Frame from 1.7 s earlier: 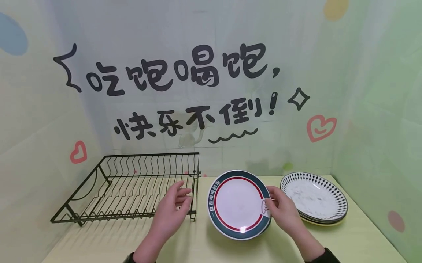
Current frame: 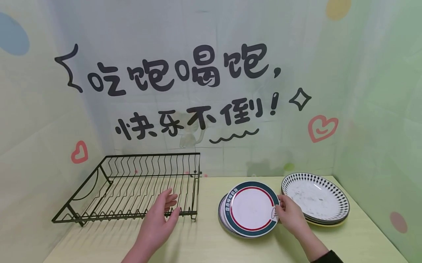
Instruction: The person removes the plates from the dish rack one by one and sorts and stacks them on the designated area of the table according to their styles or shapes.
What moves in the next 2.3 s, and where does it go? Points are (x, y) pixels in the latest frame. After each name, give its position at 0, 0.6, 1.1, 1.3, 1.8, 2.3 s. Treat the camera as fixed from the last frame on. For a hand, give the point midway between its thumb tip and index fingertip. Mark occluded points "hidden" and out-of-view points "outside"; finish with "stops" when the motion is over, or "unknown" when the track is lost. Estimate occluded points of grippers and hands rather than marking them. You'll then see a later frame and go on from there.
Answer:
left hand: (175, 195) (172, 196) (170, 198) (167, 200) (161, 203) (155, 213)
right hand: (270, 199) (272, 200) (270, 203) (269, 204) (267, 206) (274, 207)

